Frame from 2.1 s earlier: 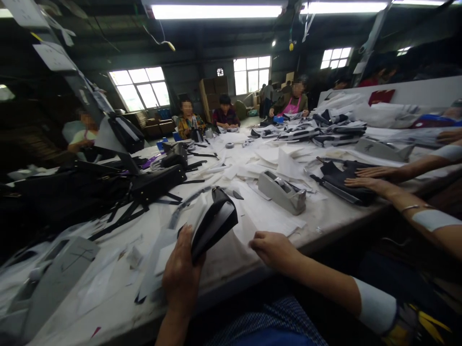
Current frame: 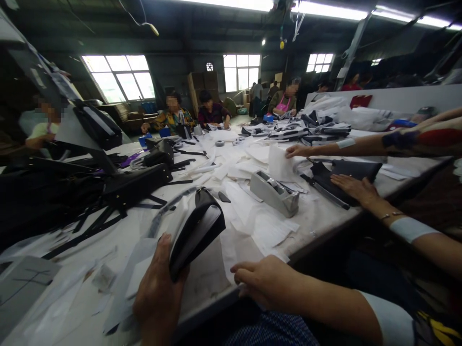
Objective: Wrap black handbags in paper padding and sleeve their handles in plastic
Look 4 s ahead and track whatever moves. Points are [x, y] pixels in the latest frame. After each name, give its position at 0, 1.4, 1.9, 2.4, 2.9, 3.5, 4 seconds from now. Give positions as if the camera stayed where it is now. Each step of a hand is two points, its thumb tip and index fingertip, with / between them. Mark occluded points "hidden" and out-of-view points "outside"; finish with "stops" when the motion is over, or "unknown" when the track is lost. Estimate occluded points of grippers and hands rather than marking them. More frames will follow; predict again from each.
black handbag with white paper padding: [191, 234] [196, 232] [191, 230] [183, 230] [183, 228] [180, 227] [188, 225]
clear plastic strip: hidden [241, 268] [243, 256] [243, 251] [240, 247] [239, 247] [252, 275]
left hand: [180, 260]/[166, 236] [184, 257]/[169, 231] [179, 254]/[161, 233] [179, 252]/[151, 235] [176, 250]/[148, 236] [172, 251]/[145, 237] [176, 255]/[156, 235]

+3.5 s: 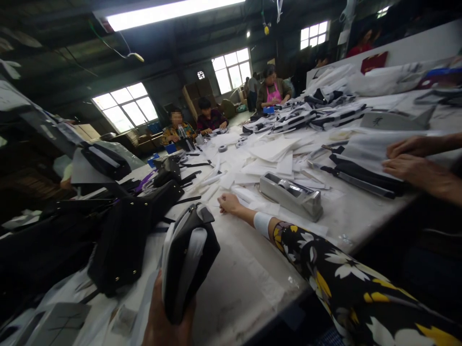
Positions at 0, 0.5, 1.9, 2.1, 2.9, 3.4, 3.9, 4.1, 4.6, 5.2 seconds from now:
black handbag with white paper padding: [189, 258] [197, 254] [204, 283] [206, 279] [205, 279] [206, 276] [204, 281] stops
clear plastic strip: [261, 261] [281, 301] [267, 341] [265, 322] [264, 303] [230, 243] [238, 267] [242, 270] [246, 274] [237, 263]
left hand: [184, 288]/[153, 277] [188, 292]/[163, 274] [230, 301]/[233, 275] [232, 300]/[233, 275] [231, 298]/[232, 274] [228, 296]/[234, 270] [221, 300]/[229, 271] [221, 302]/[231, 270] [226, 302]/[236, 272] [228, 311]/[236, 272]
right hand: [215, 203]/[217, 199] [238, 291]/[230, 257] [230, 263]/[233, 261] [215, 229]/[222, 228] [218, 222]/[220, 218] [236, 237]/[217, 239] [258, 275]/[229, 279] [257, 284]/[231, 284] [263, 305]/[238, 295] [249, 284]/[240, 279]

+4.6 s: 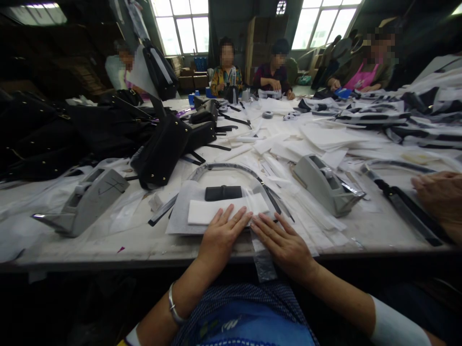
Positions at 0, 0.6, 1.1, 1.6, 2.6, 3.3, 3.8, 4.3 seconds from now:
clear plastic strip: [258, 219] [255, 208] [257, 207] [259, 214] [255, 213] [258, 211] stops
left hand: [233, 228]/[251, 214] [233, 234]/[252, 214] [249, 226]/[254, 215] [249, 225]/[255, 216] [248, 225]/[253, 218] [244, 224]/[253, 212] stops
right hand: [265, 243]/[252, 226] [260, 226]/[254, 219] [265, 226]/[256, 222] [267, 263]/[253, 259] [253, 203]/[250, 205] [249, 197]/[249, 193] unknown

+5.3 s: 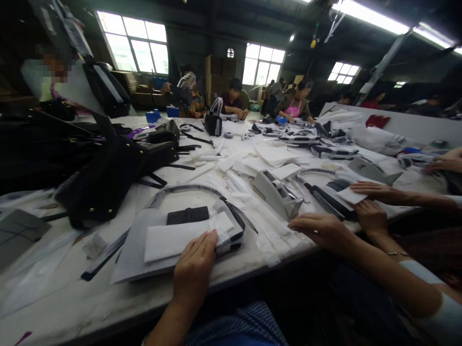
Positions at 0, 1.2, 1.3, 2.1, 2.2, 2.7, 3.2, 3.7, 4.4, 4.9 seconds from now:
left hand: [211, 247]/[217, 234] [214, 244]/[218, 238] [214, 244]/[218, 239] [213, 249]/[219, 239] [212, 248]/[219, 239] [213, 247]/[219, 239] [213, 246]/[220, 238] [211, 254]/[216, 237] [163, 266]/[175, 244] [162, 268]/[175, 244]
right hand: [298, 229]/[289, 229] [219, 215]/[224, 213] [218, 224]/[224, 222] [213, 227]/[215, 217] [212, 227]/[214, 213] [210, 210]/[212, 205] [206, 218]/[200, 207] [216, 253]/[207, 232] [210, 273]/[208, 271] [203, 276]/[196, 264]

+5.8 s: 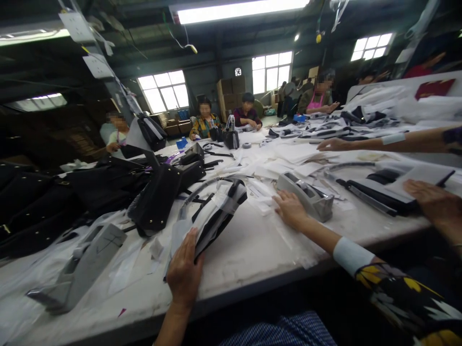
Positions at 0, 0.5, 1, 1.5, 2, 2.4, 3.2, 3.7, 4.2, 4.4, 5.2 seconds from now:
black handbag with white paper padding: [215, 216] [215, 217] [203, 212] [204, 211] [195, 201] [200, 206] [236, 228] [234, 236] [236, 234] [236, 235] [240, 235]
clear plastic strip: [227, 203] [227, 203] [211, 196] [213, 195] [201, 188] [207, 190] [264, 220] hidden hidden hidden [269, 229]
clear plastic strip: [290, 235] [261, 268] [271, 268] [262, 271] [247, 247] [243, 246] [243, 246] [245, 291] [208, 207] [205, 212] [225, 275]
left hand: [197, 249]/[194, 229] [197, 249]/[194, 229] [192, 245]/[179, 228] [191, 244]/[179, 227] [186, 238]/[170, 222] [189, 240]/[176, 223] [225, 253]/[232, 239] [225, 262]/[236, 252] [226, 261]/[235, 249] [226, 260]/[235, 249] [218, 262]/[223, 248]
right hand: [279, 206]/[272, 200] [266, 275]/[269, 266] [256, 227]/[254, 226] [235, 255]/[234, 230] [213, 209]/[213, 202] [294, 312]/[284, 306] [240, 259]/[232, 258] [216, 205]/[219, 202] [206, 199]/[207, 198] [204, 213]/[204, 209] [230, 271]/[224, 273]

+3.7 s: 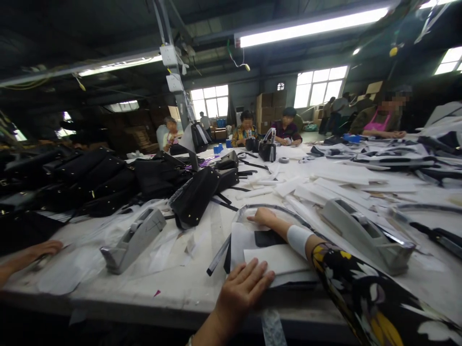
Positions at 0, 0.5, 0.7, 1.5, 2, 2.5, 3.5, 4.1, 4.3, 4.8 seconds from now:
black handbag with white paper padding: [274, 256] [277, 254] [276, 255] [282, 257] [275, 256] [272, 253] [287, 253] stops
clear plastic strip: [271, 322] [244, 217] [244, 221] [261, 296] [270, 311] [267, 301] [266, 299] [268, 322] [266, 320] [270, 334]
left hand: [262, 282]/[275, 274] [262, 281]/[273, 271] [262, 280]/[273, 270] [254, 278]/[262, 265] [258, 283]/[268, 269] [257, 282]/[266, 270] [254, 298]/[268, 267] [257, 284]/[270, 271] stops
right hand: [249, 216]/[252, 214] [244, 208]/[245, 207] [245, 222]/[244, 218] [270, 295]/[263, 293] [253, 238]/[251, 239] [265, 265]/[255, 260] [278, 302]/[269, 304] [289, 345]/[270, 329] [280, 334]/[265, 326] outside

